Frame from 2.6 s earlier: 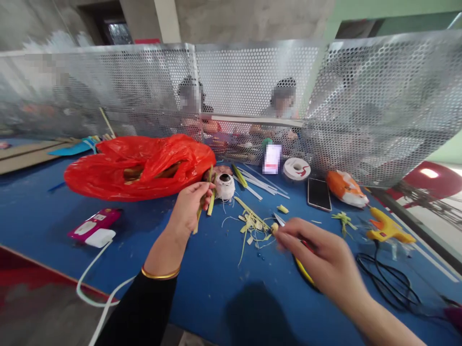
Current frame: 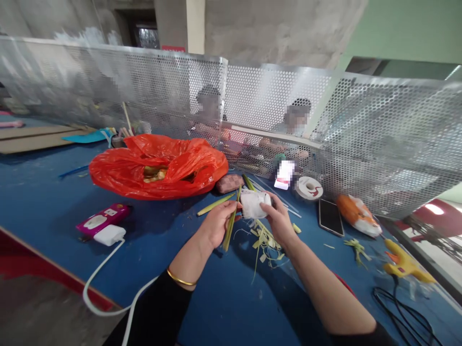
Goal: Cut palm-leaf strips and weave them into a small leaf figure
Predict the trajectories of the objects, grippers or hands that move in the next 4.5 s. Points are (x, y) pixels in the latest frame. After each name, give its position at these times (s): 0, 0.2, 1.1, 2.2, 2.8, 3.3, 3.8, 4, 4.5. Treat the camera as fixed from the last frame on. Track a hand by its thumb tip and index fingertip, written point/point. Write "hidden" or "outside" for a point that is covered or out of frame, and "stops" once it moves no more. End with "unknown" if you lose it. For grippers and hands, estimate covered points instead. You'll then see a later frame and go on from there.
spool of white string: (254, 205) (255, 212) (253, 211) (248, 208) (246, 201) (244, 199) (239, 199) (238, 198) (234, 203)
left hand: (240, 204)/(240, 206) (245, 208)/(244, 212) (247, 205)/(245, 210) (236, 202)/(238, 203) (227, 199)/(229, 198) (224, 198)/(225, 196) stops
right hand: (261, 204)/(262, 193) (262, 214)/(264, 196) (281, 200)/(279, 205) (276, 204)/(274, 206) (255, 217)/(258, 217) (267, 206)/(267, 215) (269, 204)/(271, 215) (271, 204)/(274, 216) (262, 213)/(259, 208)

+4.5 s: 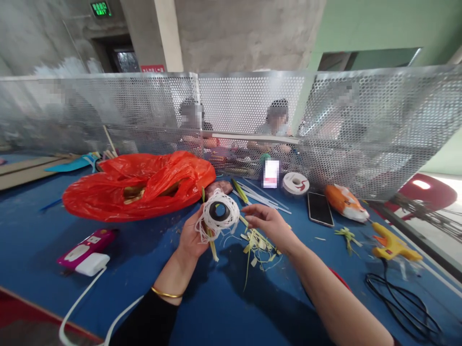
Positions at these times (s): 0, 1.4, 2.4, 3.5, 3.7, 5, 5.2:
folded green palm-leaf strip: (209, 234) (209, 240) hidden (204, 227) (205, 227) (227, 228) (228, 223)
spool of white string: (219, 211) (220, 220) hidden (211, 204) (214, 206) (243, 244) (243, 239)
right hand: (244, 218)/(242, 213) (239, 219)/(243, 219) (242, 226)/(242, 230) (247, 215)/(247, 218) (259, 205)/(258, 211) (313, 185)/(317, 199) (312, 186)/(316, 201)

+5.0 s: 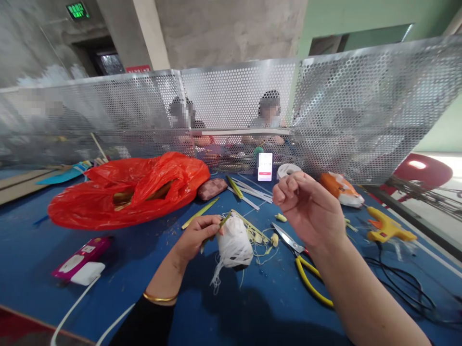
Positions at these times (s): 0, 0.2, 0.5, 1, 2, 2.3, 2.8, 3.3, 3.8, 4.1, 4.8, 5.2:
folded green palm-leaf strip: (218, 227) (220, 222) (224, 225) (227, 225) (222, 224) (220, 224) (223, 224) (224, 224) (222, 221) (218, 222) (204, 231) (204, 235)
spool of white string: (235, 241) (235, 236) (237, 237) (236, 240) (235, 238) (235, 238) (236, 239) (235, 239) (235, 238) (234, 236) (226, 230) (222, 228)
left hand: (221, 225)/(220, 235) (223, 222)/(223, 232) (225, 226)/(226, 235) (225, 228)/(226, 238) (220, 226)/(223, 238) (218, 227)/(221, 238) (221, 227)/(224, 238) (223, 226)/(224, 238) (223, 224)/(223, 236) (221, 221)/(222, 229) (215, 213)/(216, 216) (212, 214)/(214, 214)
right hand: (296, 177)/(300, 191) (294, 178)/(298, 193) (297, 176)/(300, 189) (249, 202)/(248, 197) (246, 221)/(240, 217) (247, 214)/(249, 220) (254, 200)/(262, 214) (252, 232)/(259, 245) (261, 226)/(266, 239) (262, 191)/(260, 197) (239, 218)/(241, 221) (229, 226)/(226, 223)

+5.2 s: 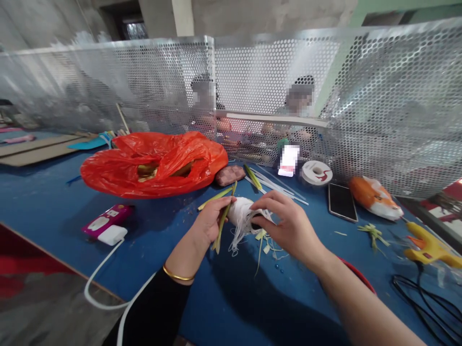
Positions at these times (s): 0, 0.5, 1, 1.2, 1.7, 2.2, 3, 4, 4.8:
folded green palm-leaf strip: (223, 218) (222, 215) (227, 217) (224, 218) (227, 228) (222, 224) (220, 218) stops
spool of white string: (244, 214) (241, 210) (246, 216) (244, 215) (253, 234) (242, 220) (239, 197) stops
left hand: (234, 199)/(235, 199) (234, 197)/(236, 199) (239, 201)/(242, 204) (236, 201)/(239, 203) (247, 212)/(248, 216) (238, 203)/(240, 206) (221, 194)/(223, 194) (223, 194)/(225, 194) (220, 194)/(222, 192)
right hand: (255, 213)/(252, 210) (256, 212)/(255, 215) (260, 207)/(260, 211) (260, 208)/(258, 209) (257, 209)/(258, 212) (248, 221)/(247, 229) (254, 228)/(255, 234) (256, 203)/(258, 204) (262, 227)/(259, 230)

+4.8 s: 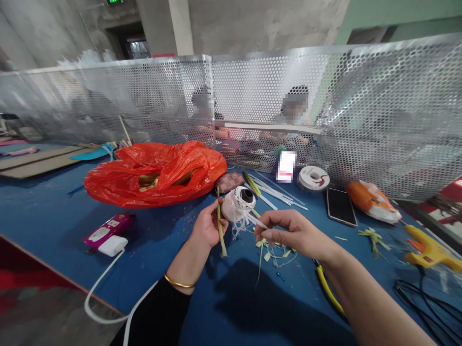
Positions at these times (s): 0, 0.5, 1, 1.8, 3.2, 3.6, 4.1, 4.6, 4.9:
folded green palm-leaf strip: (219, 223) (223, 222) (224, 220) (227, 226) (235, 227) (231, 225) (231, 228) (230, 226) (229, 223)
spool of white string: (239, 205) (238, 204) (240, 203) (243, 214) (255, 213) (250, 215) (250, 218) (250, 212) (249, 210)
left hand: (220, 202)/(221, 200) (220, 200)/(224, 198) (225, 200)/(227, 197) (231, 205)/(234, 204) (245, 208)/(247, 212) (239, 206)/(241, 207) (241, 208)/(243, 210) (240, 206)/(242, 208) (241, 204)/(242, 207)
right hand: (260, 235)/(258, 237) (243, 220)/(242, 216) (249, 217)/(250, 225) (251, 221)/(244, 220) (262, 200)/(261, 208) (259, 212)/(254, 212) (256, 215)/(258, 222) (262, 206)/(265, 212) (252, 218)/(257, 223)

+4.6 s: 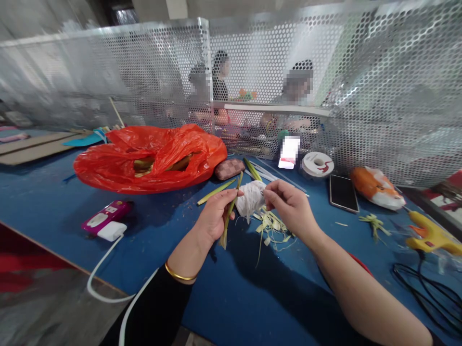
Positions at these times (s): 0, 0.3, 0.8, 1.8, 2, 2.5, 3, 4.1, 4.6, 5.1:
folded green palm-leaf strip: (229, 211) (228, 209) (229, 207) (254, 207) (243, 214) (216, 204) (215, 204) (243, 276) (229, 300) (229, 309)
spool of white string: (250, 198) (249, 195) (251, 193) (272, 200) (282, 206) (236, 176) (248, 206) (256, 231) stops
scissors with red and yellow handles: (354, 259) (354, 259) (354, 259) (354, 259) (354, 259) (354, 259) (354, 259) (354, 259) (333, 247) (349, 253)
left hand: (240, 191)/(242, 193) (241, 189)/(241, 193) (241, 190)/(242, 193) (256, 209)/(259, 214) (251, 205)/(250, 210) (209, 182)/(211, 179) (225, 188)/(224, 193) (253, 231)/(257, 235) (235, 259)/(240, 262) (238, 266)/(241, 272)
right hand: (263, 191)/(266, 198) (252, 204)/(258, 209) (271, 189)/(279, 199) (312, 167)/(312, 168) (323, 167)/(323, 164) (302, 174)/(308, 175) (312, 164)/(321, 174) (282, 271)/(283, 282) (348, 268)/(340, 254) (349, 271)/(332, 242)

